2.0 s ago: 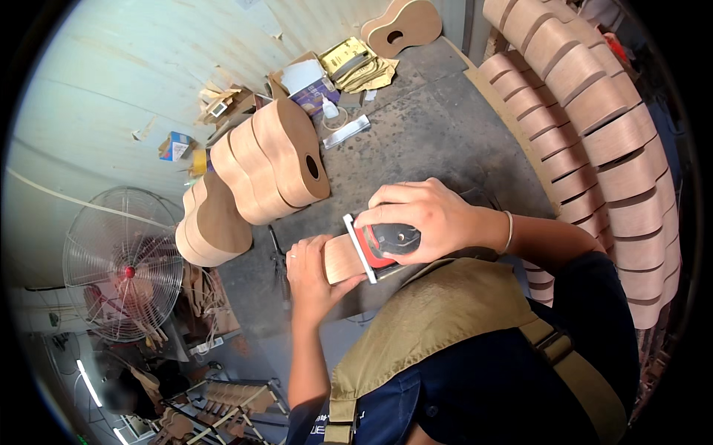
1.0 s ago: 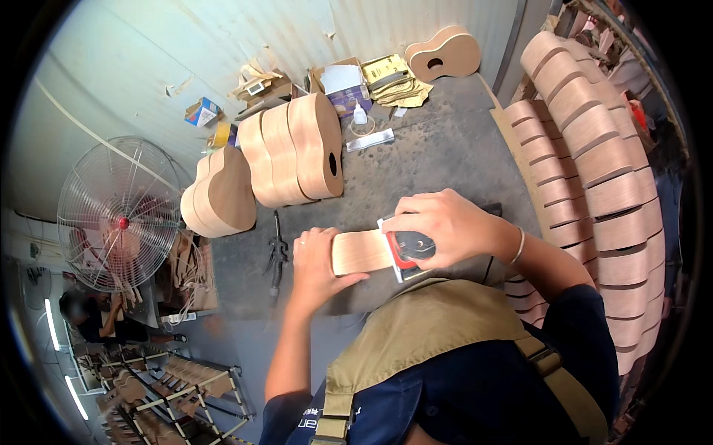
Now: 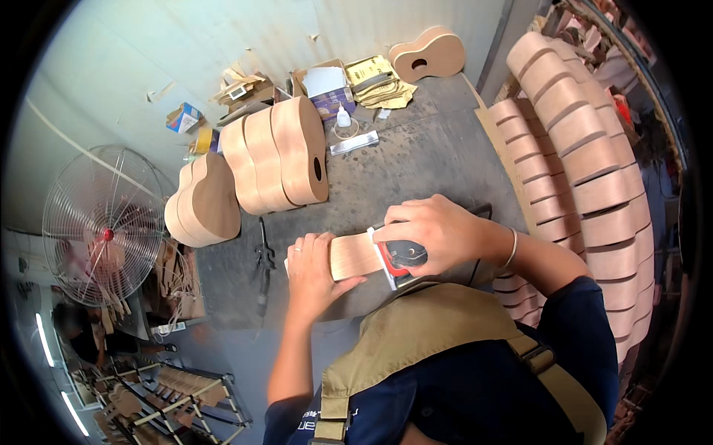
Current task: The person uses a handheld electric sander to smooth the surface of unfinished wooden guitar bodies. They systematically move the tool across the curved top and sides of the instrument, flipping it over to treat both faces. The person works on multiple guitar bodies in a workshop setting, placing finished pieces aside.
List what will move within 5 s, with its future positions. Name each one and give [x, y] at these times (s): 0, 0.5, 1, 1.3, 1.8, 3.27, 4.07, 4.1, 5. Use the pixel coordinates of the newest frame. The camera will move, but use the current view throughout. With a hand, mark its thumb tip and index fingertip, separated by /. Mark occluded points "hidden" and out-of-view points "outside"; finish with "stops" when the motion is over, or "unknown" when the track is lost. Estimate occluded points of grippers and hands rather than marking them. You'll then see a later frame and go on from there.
red and black electric sander: [398, 256] [394, 245] [404, 237] [379, 254] [392, 247] [411, 194] [418, 201] [417, 203] [407, 218]
wooden guitar body: [356, 256] [354, 257] [331, 266] [342, 259] [312, 268] [410, 239] [409, 240] [408, 241] [400, 261]
left hand: [362, 279]/[332, 236] [361, 284]/[326, 242] [319, 297]/[281, 271] [356, 283]/[317, 243] [296, 302]/[263, 274] [419, 269]/[421, 238] [419, 268]/[420, 241] [419, 268]/[419, 242] [417, 271]/[409, 261]
right hand: [403, 263]/[380, 241] [400, 254]/[379, 229] [421, 246]/[407, 220] [390, 260]/[368, 236] [400, 248]/[405, 223] [417, 206]/[411, 164] [416, 208]/[414, 170] [415, 209]/[414, 170] [408, 226]/[402, 185]

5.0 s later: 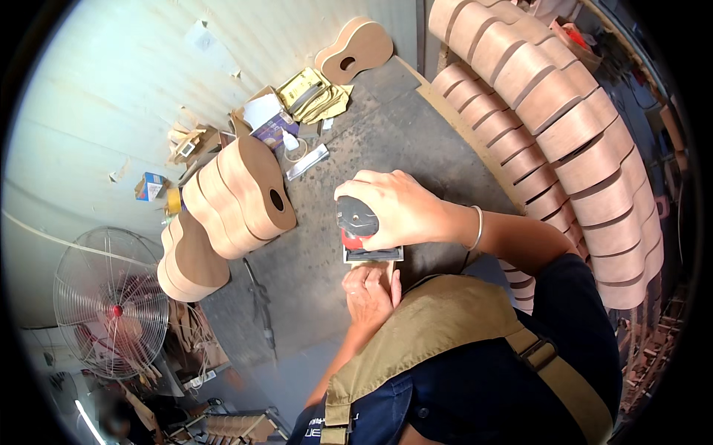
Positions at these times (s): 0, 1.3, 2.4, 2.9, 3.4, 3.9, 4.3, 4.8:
red and black electric sander: [359, 228] [368, 194] [495, 190] [456, 198] [362, 191] [337, 194] [360, 184] [391, 205]
wooden guitar body: [373, 267] [375, 240] [393, 198] [382, 230] [391, 231] [389, 231] [392, 231] [384, 232]
left hand: [394, 272]/[380, 266] [396, 276]/[385, 245] [370, 237]/[363, 187] [354, 288]/[345, 265] [368, 266]/[368, 265] [369, 266]/[367, 270] [367, 266]/[367, 270] [356, 268]/[362, 269]
right hand: [363, 235]/[344, 198] [367, 199]/[344, 171] [501, 190]/[505, 158] [467, 199]/[468, 161] [356, 181]/[352, 155] [330, 187]/[323, 167] [357, 179]/[348, 160] [390, 208]/[387, 185]

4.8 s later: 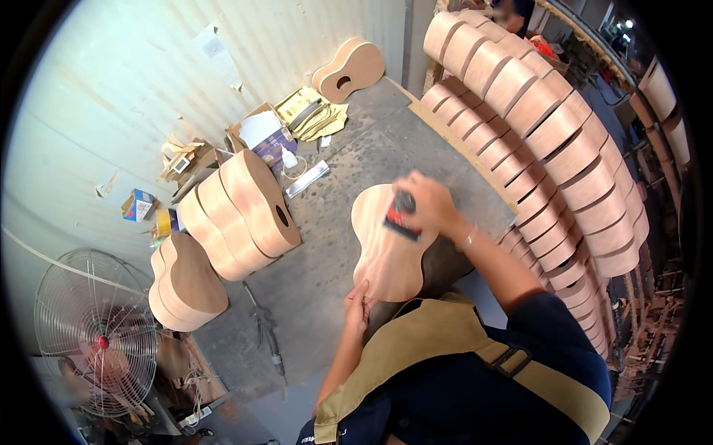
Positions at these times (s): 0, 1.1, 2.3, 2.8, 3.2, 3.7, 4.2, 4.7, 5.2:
red and black electric sander: [402, 214] [340, 280] [381, 301] [411, 270] [406, 267] [469, 197] [459, 220] [438, 205] [416, 195]
wooden guitar body: [389, 245] [394, 230] [400, 229] [394, 229] [387, 228] [381, 228] [392, 227] [382, 243] [367, 266]
left hand: [364, 283]/[368, 284] [357, 281]/[367, 275] [365, 281]/[377, 276] [361, 279]/[373, 279] [362, 275]/[369, 281] [370, 259]/[345, 262] [408, 254]/[364, 240] [393, 261]/[349, 248] [365, 317]/[331, 297]
right hand: [401, 217]/[397, 194] [348, 272]/[335, 256] [392, 314]/[374, 294] [418, 283]/[406, 258] [416, 282]/[397, 257] [473, 193]/[476, 166] [466, 234]/[476, 179] [444, 211]/[456, 167] [424, 183]/[429, 161]

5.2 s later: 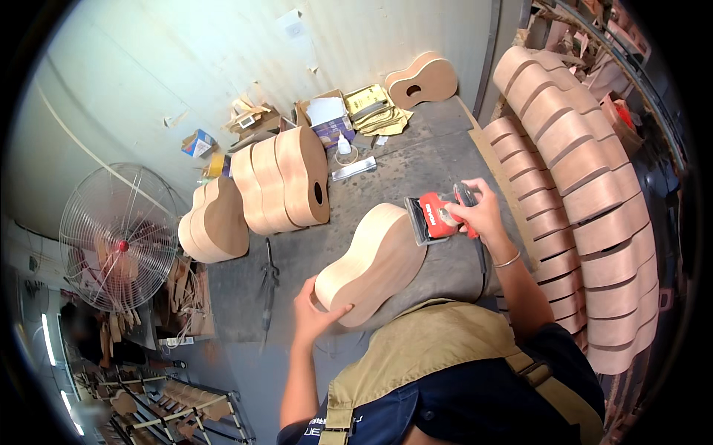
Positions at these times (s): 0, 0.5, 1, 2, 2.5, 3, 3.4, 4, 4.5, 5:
red and black electric sander: [438, 215] [450, 249] [486, 230] [427, 239] [428, 252] [425, 248] [430, 241] [441, 261] [464, 271] [462, 269]
wooden guitar body: [371, 263] [373, 280] [428, 210] [368, 258] [360, 269] [344, 292] [316, 306] [222, 232] [236, 203] [236, 211]
left hand: [351, 305]/[330, 277] [382, 269]/[354, 249] [427, 239]/[402, 197] [383, 267]/[340, 237] [366, 276]/[318, 253] [334, 321]/[293, 303] [311, 324]/[273, 314] [230, 239]/[197, 239] [241, 201]/[219, 201] [281, 216]/[259, 209]
right hand: [447, 205]/[460, 187] [460, 247]/[476, 224] [485, 253]/[526, 219] [436, 247]/[466, 208] [437, 245]/[457, 223] [430, 238]/[443, 221] [437, 233]/[448, 211] [449, 257]/[465, 234] [478, 269]/[494, 251] [473, 267]/[492, 246]

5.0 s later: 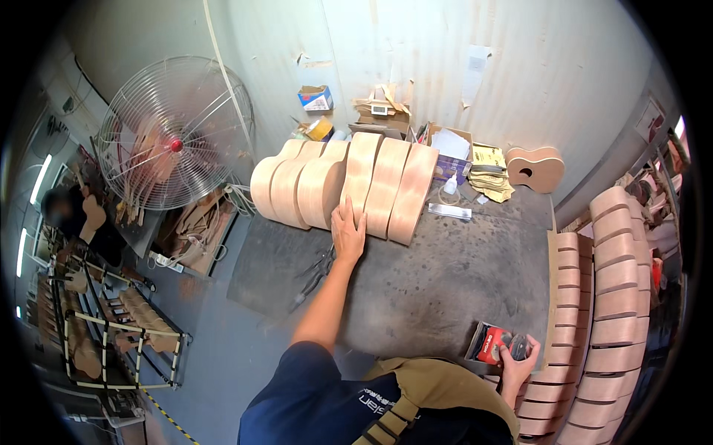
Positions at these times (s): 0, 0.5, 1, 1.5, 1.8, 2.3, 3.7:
red and black electric sander: [494, 345] [495, 340] [505, 339] [522, 345] [541, 323] [512, 311] [492, 269]
wooden guitar body: [358, 180] [350, 181] [343, 310] [465, 334] [465, 327] [450, 320] [461, 330]
left hand: [364, 216]/[346, 197] [352, 214]/[322, 192] [309, 278]/[277, 236] [447, 328]/[465, 278] [450, 305]/[468, 270] [452, 287]/[457, 266] [455, 306]/[454, 281]
right hand: [504, 348]/[526, 337] [510, 343]/[525, 329] [509, 356]/[518, 333] [534, 350]/[547, 322] [552, 328]/[567, 314] [522, 315]/[529, 316] [496, 272]/[510, 258]

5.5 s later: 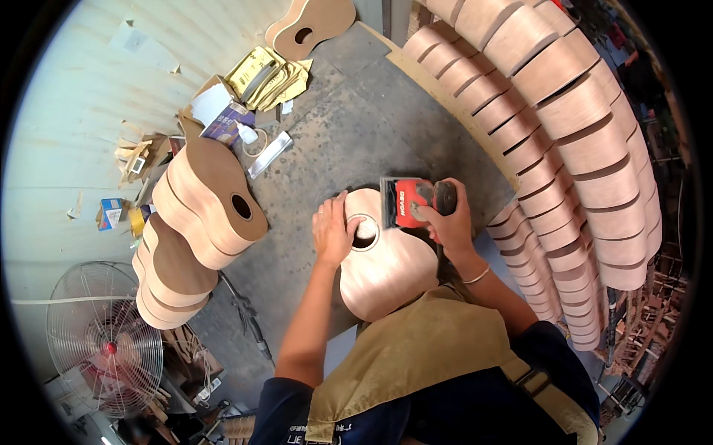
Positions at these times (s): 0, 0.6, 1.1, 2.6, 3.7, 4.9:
red and black electric sander: [413, 202] [381, 162] [364, 162] [450, 224] [446, 271] [377, 204]
wooden guitar body: [383, 256] [383, 258] [383, 256] [379, 251] [364, 255] [370, 260]
left hand: [361, 217]/[343, 192] [360, 221]/[337, 198] [359, 223]/[343, 200] [351, 205]/[340, 181] [319, 238]/[295, 227] [325, 243]/[300, 231]
right hand: [421, 208]/[440, 184] [390, 160]/[398, 141] [372, 161]/[379, 138] [455, 234]/[474, 208] [448, 278]/[474, 262] [381, 208]/[373, 168]

